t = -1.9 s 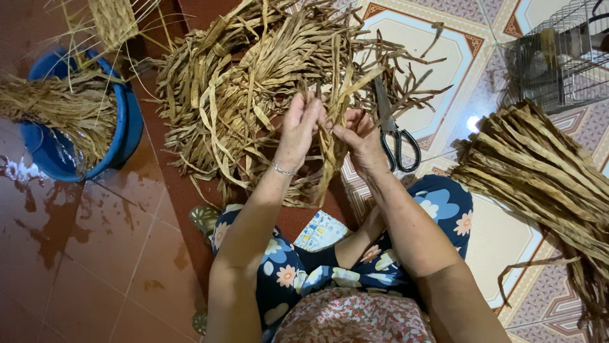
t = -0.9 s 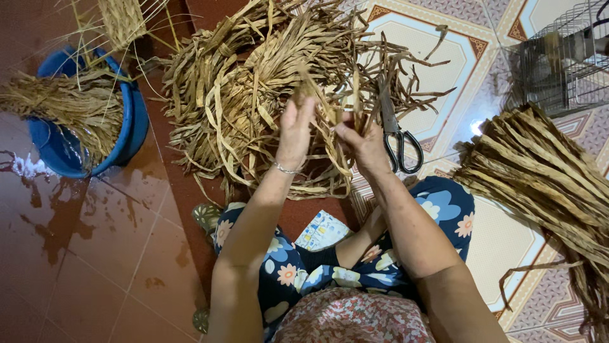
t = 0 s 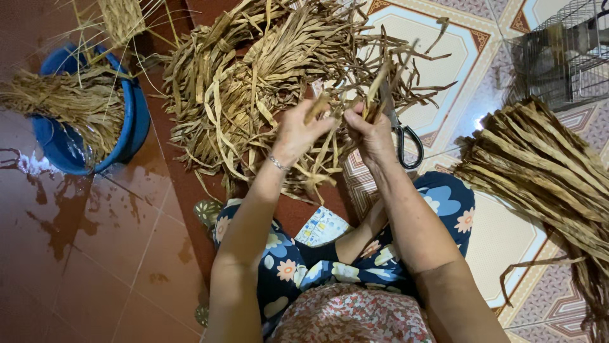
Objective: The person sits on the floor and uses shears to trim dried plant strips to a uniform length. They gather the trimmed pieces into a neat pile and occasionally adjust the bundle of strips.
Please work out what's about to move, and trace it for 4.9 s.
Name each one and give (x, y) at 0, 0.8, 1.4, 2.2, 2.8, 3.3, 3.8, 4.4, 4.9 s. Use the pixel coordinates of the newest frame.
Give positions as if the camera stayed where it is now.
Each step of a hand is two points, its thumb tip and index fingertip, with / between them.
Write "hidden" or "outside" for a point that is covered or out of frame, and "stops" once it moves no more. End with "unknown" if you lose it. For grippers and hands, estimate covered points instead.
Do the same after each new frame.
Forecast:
handful of dried plant strips: (321, 124) (315, 124) (336, 129) (319, 128) (266, 73) (260, 80) (255, 86) (238, 201) (261, 192)
left hand: (331, 119)/(325, 108) (322, 104)/(324, 104) (347, 134)/(344, 125) (328, 107)/(332, 104) (192, 15)/(207, 18) unknown
right hand: (347, 113)/(353, 111) (348, 114)/(328, 139) (369, 102)/(339, 85) (330, 150)/(322, 116) (334, 112)/(323, 105) (329, 114)/(338, 90) (286, 141)/(287, 112) (325, 178)/(319, 152) (299, 154)/(293, 149)

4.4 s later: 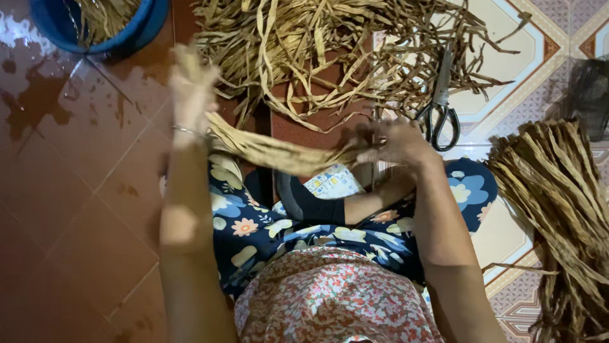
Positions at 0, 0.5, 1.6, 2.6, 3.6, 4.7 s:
handful of dried plant strips: (262, 150) (288, 148) (337, 153) (320, 137) (311, 137) (260, 133)
left hand: (218, 69)/(202, 61) (305, 97)/(306, 107) (355, 158)/(351, 151) (324, 109)/(333, 112) (320, 99)/(320, 96) (251, 85)/(260, 89)
right hand: (361, 155)/(362, 126) (343, 121)/(340, 113) (385, 114)/(378, 110) (355, 128)/(353, 132) (381, 104)/(380, 115) (299, 60)/(302, 42)

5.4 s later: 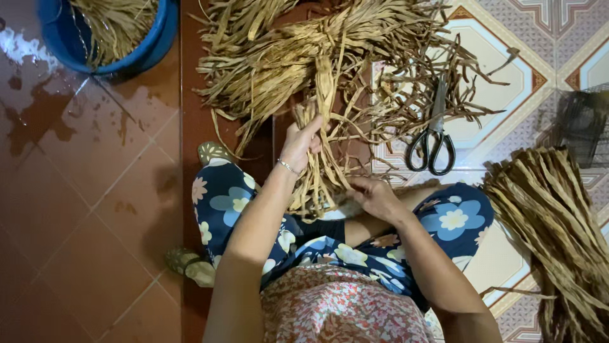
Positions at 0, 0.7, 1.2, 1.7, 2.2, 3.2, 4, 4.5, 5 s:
handful of dried plant strips: (316, 157) (350, 153) (332, 160) (297, 178) (305, 184) (316, 175) (278, 176) (281, 182) (294, 182)
left hand: (320, 116)/(321, 118) (352, 151)/(348, 159) (348, 150)/(344, 145) (286, 151)/(297, 150) (306, 149)/(311, 149) (325, 150)/(326, 131) (265, 133)/(269, 126) (273, 144)/(271, 132) (292, 139)/(293, 148)
right hand: (347, 191)/(347, 176) (365, 143)/(362, 137) (348, 154)/(343, 148) (331, 137)/(330, 134) (335, 113)/(339, 111) (368, 168)/(369, 165) (485, 126)/(499, 116) (299, 138)/(307, 126) (350, 146)/(344, 129)

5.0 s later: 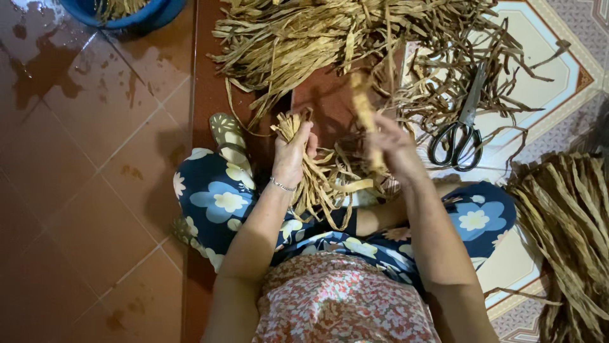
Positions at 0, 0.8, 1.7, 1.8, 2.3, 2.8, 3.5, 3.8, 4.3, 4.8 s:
handful of dried plant strips: (309, 170) (322, 169) (339, 157) (341, 155) (368, 132) (387, 116) (371, 127) (324, 134) (308, 155) (223, 140)
black-handled shears: (466, 117) (466, 117) (457, 116) (456, 117) (495, 110) (448, 119) (478, 112) (490, 105) (510, 116) (510, 116)
left hand: (310, 125)/(310, 135) (334, 136)/(332, 128) (360, 115)/(354, 111) (364, 112)/(358, 111) (396, 82)/(388, 86) (424, 71)/(409, 81) (406, 80)/(394, 86) (344, 75)/(340, 70) (312, 100)/(320, 101) (99, 82)/(120, 80)
right hand: (370, 136)/(365, 118) (343, 155)/(348, 147) (446, 139)/(465, 128) (448, 138)/(466, 128) (489, 122)/(484, 125) (438, 141)/(445, 115) (459, 117)/(443, 126) (464, 122)/(489, 114) (390, 139)/(408, 105) (371, 169)/(356, 157)

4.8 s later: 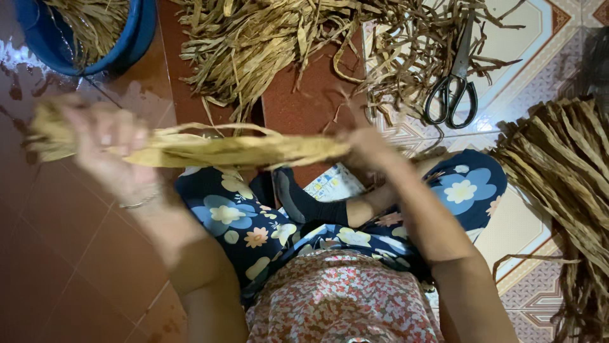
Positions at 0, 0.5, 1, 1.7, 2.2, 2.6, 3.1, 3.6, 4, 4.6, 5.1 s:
handful of dried plant strips: (195, 150) (155, 155) (160, 178) (232, 158) (293, 143) (299, 132) (311, 136) (319, 135) (313, 139) (326, 138) (307, 130)
left hand: (62, 115)/(81, 109) (6, 141)/(44, 169) (11, 133)/(28, 126) (213, 105)/(224, 103) (299, 94)/(303, 94) (306, 89)/(304, 84) (328, 106)/(326, 108) (337, 109)/(334, 110) (337, 102)/(327, 101) (347, 111)/(345, 112) (308, 89)/(314, 76)
right hand: (353, 154)/(337, 145) (482, 88)/(486, 81) (373, 112)/(374, 104) (353, 79)/(360, 74) (349, 96)/(342, 98) (336, 140)/(333, 125) (346, 105)/(339, 92) (349, 110)/(345, 96) (377, 96)/(368, 86) (345, 122)/(357, 88) (345, 112)/(335, 107)

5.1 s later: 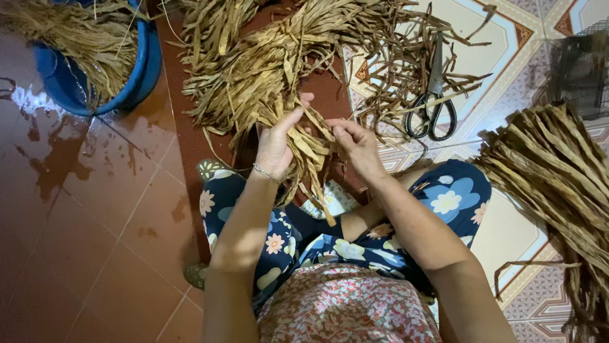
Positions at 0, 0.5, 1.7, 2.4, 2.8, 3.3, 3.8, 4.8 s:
handful of dried plant strips: (301, 148) (302, 144) (319, 163) (307, 172) (306, 168) (312, 163) (312, 160) (302, 152)
black-handled shears: (435, 88) (435, 88) (435, 88) (435, 88) (435, 88) (435, 88) (435, 88) (442, 118)
left hand: (298, 110)/(303, 98) (294, 106)/(304, 98) (337, 142)/(343, 142) (320, 135)/(320, 135) (309, 128)/(314, 130) (319, 118)/(334, 118) (320, 122)/(327, 128) (315, 108)/(309, 109)
right hand: (336, 129)/(327, 124) (344, 124)/(335, 122) (366, 110)/(370, 100) (411, 115)/(414, 111) (393, 119)/(392, 113) (337, 184)/(340, 180) (344, 187)/(345, 184) (461, 139)/(424, 122)

